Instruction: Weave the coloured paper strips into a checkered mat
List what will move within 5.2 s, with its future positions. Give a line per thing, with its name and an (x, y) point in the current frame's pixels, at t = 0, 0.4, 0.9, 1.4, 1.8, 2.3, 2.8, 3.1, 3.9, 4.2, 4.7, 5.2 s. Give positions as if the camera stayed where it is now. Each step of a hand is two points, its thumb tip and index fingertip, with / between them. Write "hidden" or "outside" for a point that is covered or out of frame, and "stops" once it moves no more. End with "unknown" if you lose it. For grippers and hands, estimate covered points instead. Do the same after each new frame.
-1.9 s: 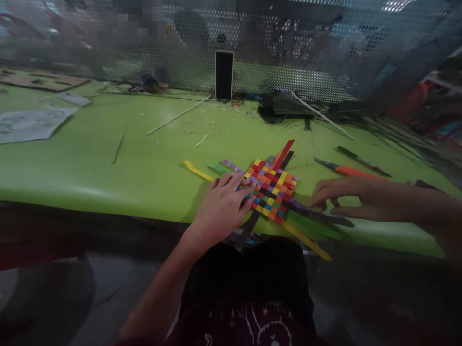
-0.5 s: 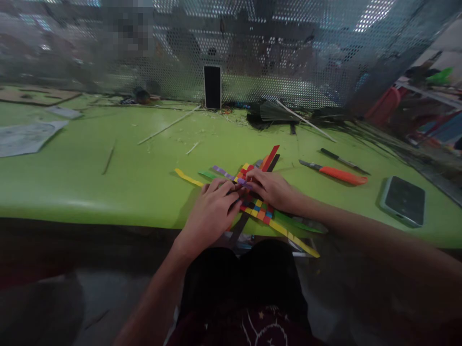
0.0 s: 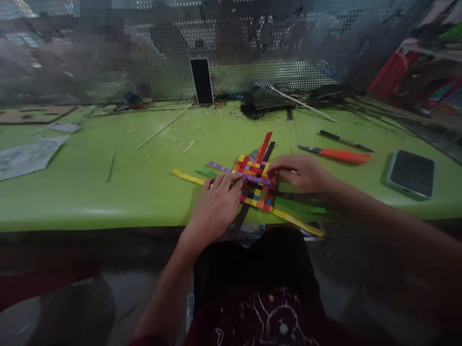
right hand: (271, 174)/(260, 177) (288, 201)/(264, 186) (282, 200)/(261, 184) (276, 194)/(256, 185) (260, 183)/(256, 178) (275, 189)/(274, 189) (278, 191)/(275, 190) (280, 189)/(274, 189) (262, 187)/(266, 185) (253, 185)/(255, 179) (267, 183)/(261, 180) (265, 185)/(259, 182)

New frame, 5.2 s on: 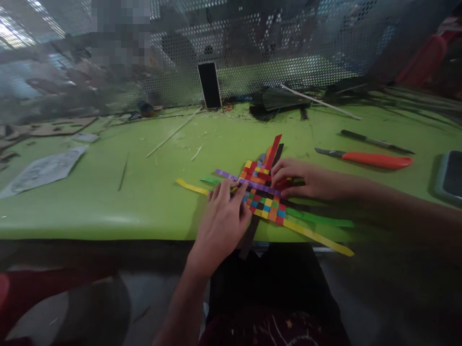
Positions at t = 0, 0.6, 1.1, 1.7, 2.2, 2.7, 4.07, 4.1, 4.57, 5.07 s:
multicoloured woven paper mat: (263, 193) (262, 192) (263, 192) (259, 190) (255, 186) (256, 189) (267, 191) (267, 191) (266, 189) (267, 193)
purple paper strip: (250, 185) (249, 183) (253, 179) (251, 180) (248, 181) (246, 181) (260, 185) stops
left hand: (243, 202)/(249, 183) (242, 201)/(247, 181) (242, 202)/(247, 177) (267, 214)/(272, 208) (276, 226)/(282, 212) (284, 222)/(276, 206) (248, 185)/(257, 175) (246, 184)/(256, 172) stops
right hand: (280, 196)/(272, 192) (278, 193)/(264, 191) (287, 196)/(267, 177) (284, 195)/(285, 193) (283, 197)/(283, 186) (283, 192)/(285, 181) (304, 202)/(281, 201) (304, 201)/(281, 201) (306, 200)/(282, 197) (302, 200)/(281, 194)

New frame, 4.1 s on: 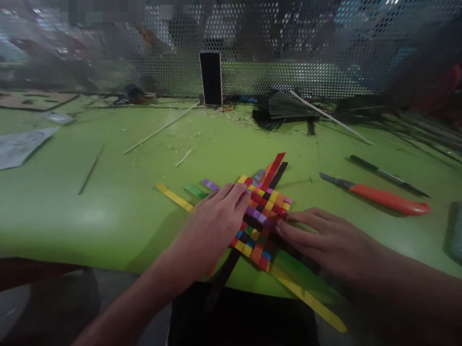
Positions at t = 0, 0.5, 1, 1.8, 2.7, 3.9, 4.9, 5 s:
multicoloured woven paper mat: (258, 220) (257, 218) (257, 222) (252, 219) (238, 204) (235, 202) stops
purple paper strip: (251, 211) (251, 211) (252, 212) hidden (227, 199) stops
left hand: (234, 208)/(249, 194) (235, 210)/(247, 191) (235, 207)/(248, 190) (275, 254)/(283, 241) (266, 238)/(269, 219) (277, 243)/(271, 216) stops

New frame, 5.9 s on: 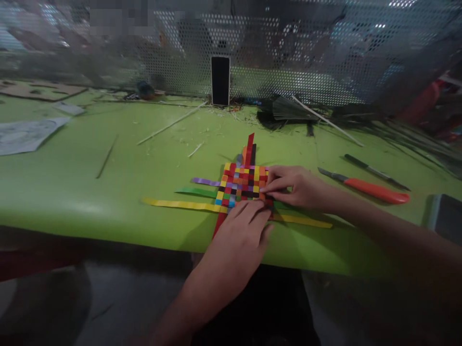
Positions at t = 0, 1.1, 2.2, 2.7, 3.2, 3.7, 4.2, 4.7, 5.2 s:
purple paper strip: (234, 185) (233, 187) (245, 187) (242, 187) (238, 187) (234, 187) (241, 187) (237, 184) (232, 183)
left hand: (270, 224)/(273, 213) (246, 210)/(250, 201) (245, 192)/(252, 189) (245, 188)/(243, 191) (247, 190)/(243, 193) (220, 184)/(216, 189) (228, 186)/(240, 187) (225, 184)/(233, 183) (219, 180)/(225, 181)
right hand: (266, 193)/(260, 197) (265, 191)/(269, 193) (261, 190)/(261, 196) (261, 191)/(256, 196) (261, 191)/(256, 196) (259, 197)/(252, 193) (263, 199)/(256, 198) (263, 197)/(251, 192) (258, 187)/(260, 197)

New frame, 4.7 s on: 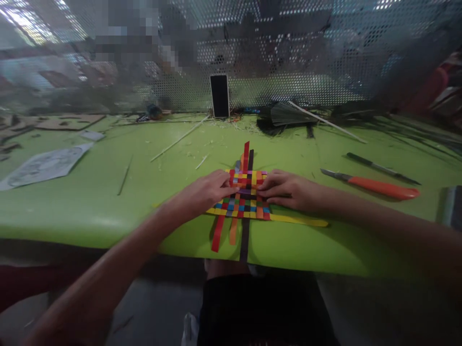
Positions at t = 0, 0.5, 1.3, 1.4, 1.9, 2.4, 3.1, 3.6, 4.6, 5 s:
multicoloured woven paper mat: (244, 194) (241, 194) (252, 200) (253, 203) (257, 205) stops
purple paper strip: (242, 191) (237, 191) (247, 184) (245, 190) (259, 198) (261, 197) (258, 200) (260, 199) (262, 197) (248, 204)
left hand: (231, 192)/(238, 191) (225, 189)/(231, 189) (241, 190)/(250, 179) (244, 203)/(251, 198) (244, 219)/(255, 215) (245, 216)/(257, 213) (243, 217)/(257, 213) (249, 208)/(253, 205) (255, 204)/(250, 204) (241, 209)/(241, 209)
right hand: (268, 202)/(256, 198) (262, 192)/(265, 202) (251, 186)/(253, 189) (251, 189)/(252, 190) (259, 197)/(253, 191) (265, 195)/(258, 189) (262, 197)/(256, 195) (259, 199)/(252, 199) (272, 200)/(255, 196) (272, 203)/(255, 196)

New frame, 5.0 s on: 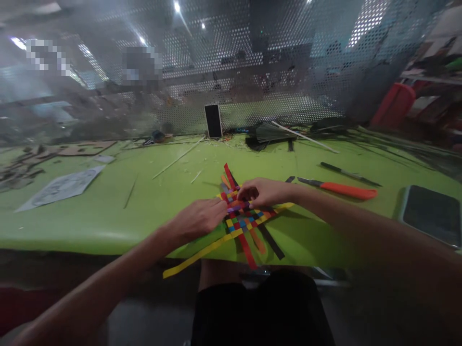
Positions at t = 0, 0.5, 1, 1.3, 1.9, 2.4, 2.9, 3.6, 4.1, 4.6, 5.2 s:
multicoloured woven paper mat: (243, 210) (244, 207) (242, 208) (235, 204) (235, 202) (238, 194) (237, 195) (238, 199) (236, 195) (235, 197) (235, 200)
purple paper strip: (233, 210) (236, 202) (233, 207) (233, 195) (222, 209) (219, 204) (220, 205) (221, 209) (217, 207) (218, 208) (217, 212)
left hand: (226, 214)/(227, 214) (226, 210)/(233, 209) (225, 213)/(232, 210) (227, 203)/(230, 203) (213, 198)/(206, 197) (236, 206)/(236, 201) (235, 207)/(236, 203) (233, 212)/(238, 207) (232, 206)/(233, 207) (231, 208)/(233, 210) (234, 210)/(233, 213)
right hand: (253, 207)/(239, 202) (253, 208)/(242, 205) (250, 207)/(243, 203) (240, 199)/(230, 199) (233, 192)/(234, 198) (234, 193)/(235, 196) (238, 190)/(242, 190) (239, 193)/(241, 196) (234, 195)/(235, 196) (238, 195)/(235, 196) (235, 203)/(239, 200)

